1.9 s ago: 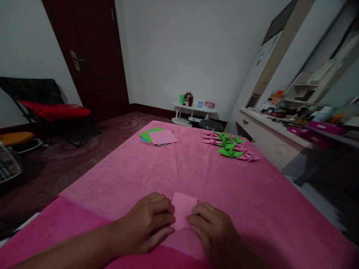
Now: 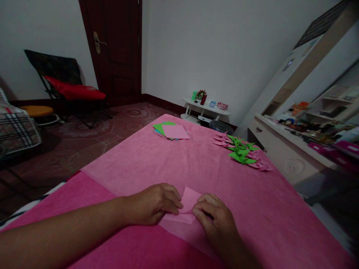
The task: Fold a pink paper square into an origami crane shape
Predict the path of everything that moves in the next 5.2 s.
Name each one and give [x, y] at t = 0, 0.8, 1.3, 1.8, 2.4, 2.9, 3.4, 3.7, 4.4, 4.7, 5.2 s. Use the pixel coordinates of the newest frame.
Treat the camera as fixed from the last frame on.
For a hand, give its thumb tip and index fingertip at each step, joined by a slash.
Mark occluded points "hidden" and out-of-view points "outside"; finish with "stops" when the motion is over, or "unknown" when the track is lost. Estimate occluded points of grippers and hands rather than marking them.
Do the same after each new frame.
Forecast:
pink folded origami paper: [187, 206] [188, 205] [192, 205] [192, 206] [193, 206] [193, 206] [195, 204] [195, 205] [195, 205] [194, 204] [206, 168]
left hand: [165, 209]/[182, 219] [174, 216]/[187, 219] [180, 219]/[182, 219] unknown
right hand: [195, 208]/[195, 218] [196, 209]/[197, 217] [202, 214]/[200, 222] [201, 208]/[204, 217] [202, 204]/[204, 215] [203, 206]/[206, 214] [203, 206]/[205, 210] [209, 205]/[207, 204] [206, 210]/[202, 197] [203, 208]/[203, 201] [210, 176]/[211, 175]

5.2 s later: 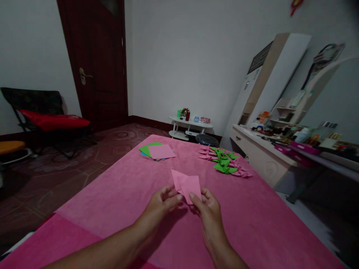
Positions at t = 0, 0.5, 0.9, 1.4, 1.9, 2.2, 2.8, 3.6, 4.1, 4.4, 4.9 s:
pink folded origami paper: [187, 186] [181, 197] [183, 203] [184, 204] [182, 208] [181, 208] [180, 208] [181, 203] [182, 191] [187, 192] [183, 197]
left hand: [181, 195]/[180, 187] [182, 192]/[184, 199] [184, 195]/[185, 205] [184, 199]/[185, 205] [184, 195]/[181, 210] [183, 195]/[180, 210] [182, 196]/[177, 210] [183, 198]/[184, 200] [179, 191]/[181, 192] [184, 200]/[185, 199] [186, 201]/[189, 201]
right hand: [191, 193]/[194, 191] [192, 194]/[196, 191] [190, 198]/[192, 200] [191, 200]/[192, 203] [188, 202]/[182, 199] [188, 204]/[179, 201] [186, 206]/[180, 206] [194, 207]/[186, 203] [183, 200]/[183, 191] [187, 196]/[188, 198] [185, 198]/[185, 200]

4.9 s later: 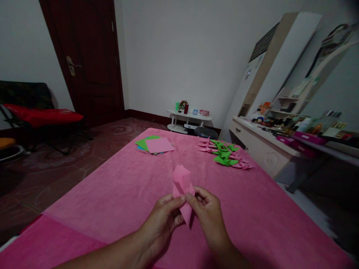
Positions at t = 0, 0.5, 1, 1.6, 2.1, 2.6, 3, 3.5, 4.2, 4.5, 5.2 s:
pink folded origami paper: [183, 193] [183, 194] [185, 196] [184, 198] [184, 200] [184, 203] [185, 204] [184, 205] [181, 206] stops
left hand: [187, 197]/[190, 196] [186, 195]/[187, 196] [185, 192]/[185, 199] [187, 194]/[181, 202] [188, 196]/[177, 204] [187, 199]/[175, 204] [181, 188]/[172, 205] [184, 192]/[176, 203] [185, 194]/[179, 201] [182, 190]/[174, 199] [180, 190]/[178, 195]
right hand: [186, 194]/[186, 195] [185, 199]/[182, 195] [187, 201]/[184, 197] [182, 204]/[182, 199] [181, 208]/[183, 201] [187, 195]/[194, 202] [187, 195]/[194, 203] [186, 198]/[194, 206] [182, 202]/[189, 210] [177, 208]/[179, 209] [179, 205]/[177, 210]

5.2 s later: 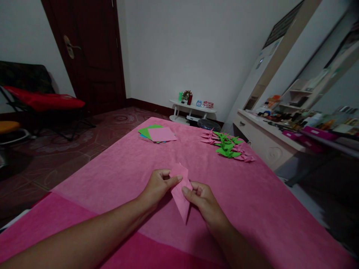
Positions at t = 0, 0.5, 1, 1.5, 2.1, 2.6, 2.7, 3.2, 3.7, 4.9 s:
pink folded origami paper: [182, 191] [182, 191] [182, 190] [179, 195] [181, 199] [182, 194] [189, 188] stops
left hand: [183, 177]/[181, 181] [186, 180]/[182, 184] [180, 168]/[178, 183] [185, 176]/[176, 185] [190, 190]/[184, 180] [182, 167]/[183, 172] [183, 173]/[186, 170] [196, 211]/[198, 196] [196, 210]/[199, 199] [194, 212]/[196, 201]
right hand: [182, 190]/[180, 195] [180, 193]/[180, 195] [180, 189]/[180, 193] [179, 194]/[182, 200] [179, 198]/[179, 201] [182, 193]/[187, 200] [188, 187]/[191, 195] [202, 180]/[200, 181] [195, 209]/[194, 189] [190, 196]/[189, 170]

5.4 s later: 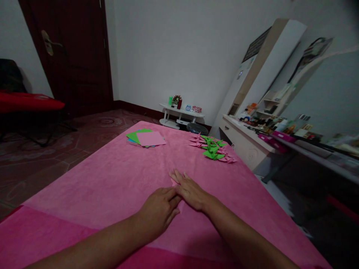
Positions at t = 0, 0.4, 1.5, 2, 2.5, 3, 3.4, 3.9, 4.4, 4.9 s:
pink folded origami paper: [177, 192] [180, 189] [180, 191] [177, 181] [173, 178] [174, 186] [167, 173] [167, 176] [168, 181] [167, 182]
left hand: [180, 212]/[185, 202] [180, 211]/[185, 200] [170, 190]/[171, 195] [176, 182]/[174, 182] [177, 189]/[176, 188] [177, 196]/[175, 194] [173, 183]/[175, 182] [173, 181]/[171, 183] [168, 177]/[163, 182] [156, 164]/[163, 179]
right hand: [175, 188]/[172, 173] [184, 223]/[183, 191] [181, 186]/[181, 172] [182, 173]/[185, 167] [174, 178]/[178, 177] [184, 171]/[184, 182] [167, 183]/[173, 189] [172, 185]/[172, 191] [172, 190]/[170, 193] [169, 191]/[169, 196]

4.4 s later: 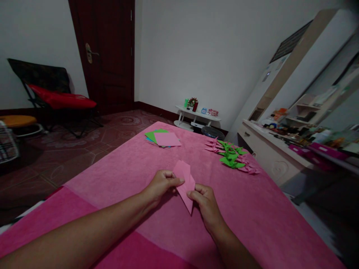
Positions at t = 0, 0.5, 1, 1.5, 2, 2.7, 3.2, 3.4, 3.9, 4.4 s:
pink folded origami paper: [185, 184] [183, 184] [178, 189] [181, 184] [180, 186] [183, 195] [184, 194] [185, 195] [185, 196] [185, 199]
left hand: [185, 180]/[179, 183] [173, 165]/[179, 181] [187, 180]/[181, 183] [177, 170]/[178, 177] [177, 184]/[179, 180] [187, 193]/[192, 183] [181, 192]/[184, 175] [180, 192]/[184, 180] [182, 192]/[182, 189] [183, 202]/[188, 190]
right hand: [188, 194]/[186, 197] [185, 194]/[184, 200] [182, 199]/[182, 205] [183, 194]/[185, 200] [182, 193]/[187, 199] [186, 189]/[190, 176] [192, 191]/[192, 179] [193, 191]/[192, 179] [192, 196]/[190, 181] [190, 199]/[194, 199]

